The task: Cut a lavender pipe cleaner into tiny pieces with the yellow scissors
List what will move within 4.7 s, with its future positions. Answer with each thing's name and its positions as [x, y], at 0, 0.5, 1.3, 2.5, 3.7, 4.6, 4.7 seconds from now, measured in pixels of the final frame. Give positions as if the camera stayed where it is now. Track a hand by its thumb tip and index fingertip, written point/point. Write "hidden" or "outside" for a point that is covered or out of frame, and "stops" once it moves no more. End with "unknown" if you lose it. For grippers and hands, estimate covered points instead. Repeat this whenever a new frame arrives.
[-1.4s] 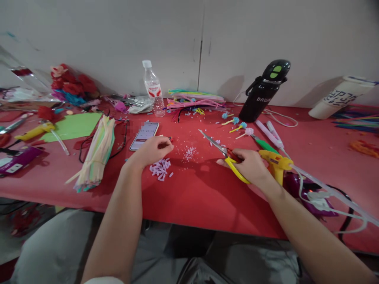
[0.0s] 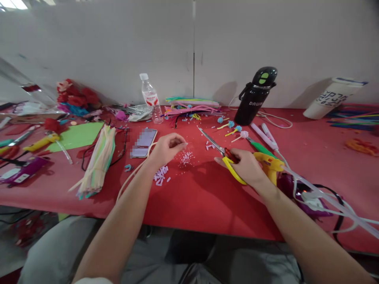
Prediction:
yellow-handled scissors: [227, 156] [221, 162] [219, 164] stops
left hand: [187, 145]/[184, 145] [183, 144]/[183, 148] [183, 141]/[184, 153] stops
right hand: [219, 161]/[238, 163] [214, 168]/[231, 168] [212, 171]/[230, 169] stops

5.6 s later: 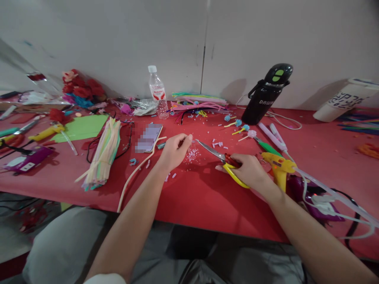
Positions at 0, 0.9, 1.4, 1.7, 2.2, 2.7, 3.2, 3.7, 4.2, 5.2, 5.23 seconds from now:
left hand: [193, 137]/[188, 150] [195, 139]/[191, 148] [194, 139]/[192, 147] [193, 139]/[192, 147] [193, 139]/[192, 146] stops

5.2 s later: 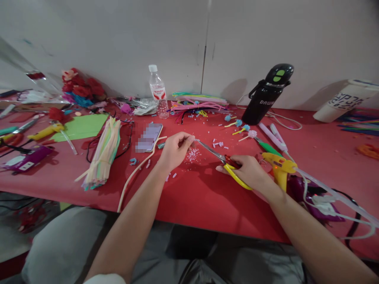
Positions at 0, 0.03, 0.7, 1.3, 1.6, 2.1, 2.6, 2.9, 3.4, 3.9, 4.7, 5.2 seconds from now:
left hand: [195, 138]/[194, 144] [195, 138]/[194, 144] [194, 137]/[194, 145] [193, 136]/[192, 148] [194, 137]/[191, 148] [193, 136]/[189, 150] [194, 136]/[190, 150] [194, 137]/[190, 150] [194, 137]/[190, 150] [194, 137]/[191, 148] [194, 137]/[192, 149] [194, 138]/[193, 146]

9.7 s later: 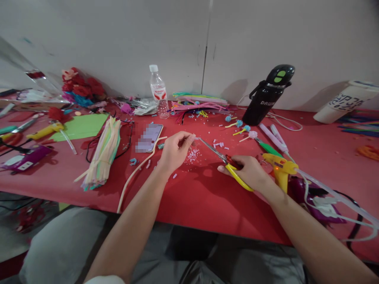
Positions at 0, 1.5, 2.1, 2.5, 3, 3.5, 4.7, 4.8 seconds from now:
yellow-handled scissors: [229, 163] [230, 160] [241, 149] [243, 148] [241, 150] [229, 159] stops
short lavender pipe cleaner piece: hidden hidden hidden [217, 143] [214, 140] [197, 137] [202, 134] [202, 134]
left hand: [195, 137]/[195, 143] [177, 154]/[165, 161] [206, 151]/[213, 147] [217, 144]/[215, 142] [214, 141]/[211, 140] [196, 137]/[195, 142] [201, 135]/[201, 143] [202, 135]/[202, 144]
right hand: [221, 170]/[241, 170] [222, 166]/[243, 167] [232, 155]/[247, 160] [234, 154]/[244, 159] [231, 155]/[245, 160] [221, 166]/[239, 167] stops

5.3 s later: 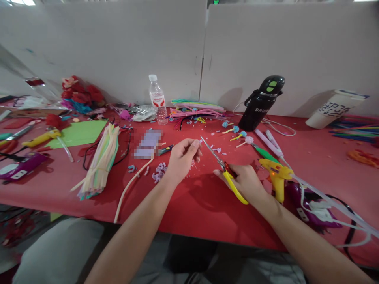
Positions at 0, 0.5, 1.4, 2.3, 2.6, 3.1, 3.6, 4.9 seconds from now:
short lavender pipe cleaner piece: [200, 141] [190, 142] [194, 146] stops
left hand: [198, 143]/[200, 150] [188, 140]/[189, 151] [192, 145]/[192, 152] [191, 145]/[192, 152] [191, 145]/[191, 151] [190, 146]/[192, 151] [191, 146]/[192, 151] [191, 144]/[188, 156]

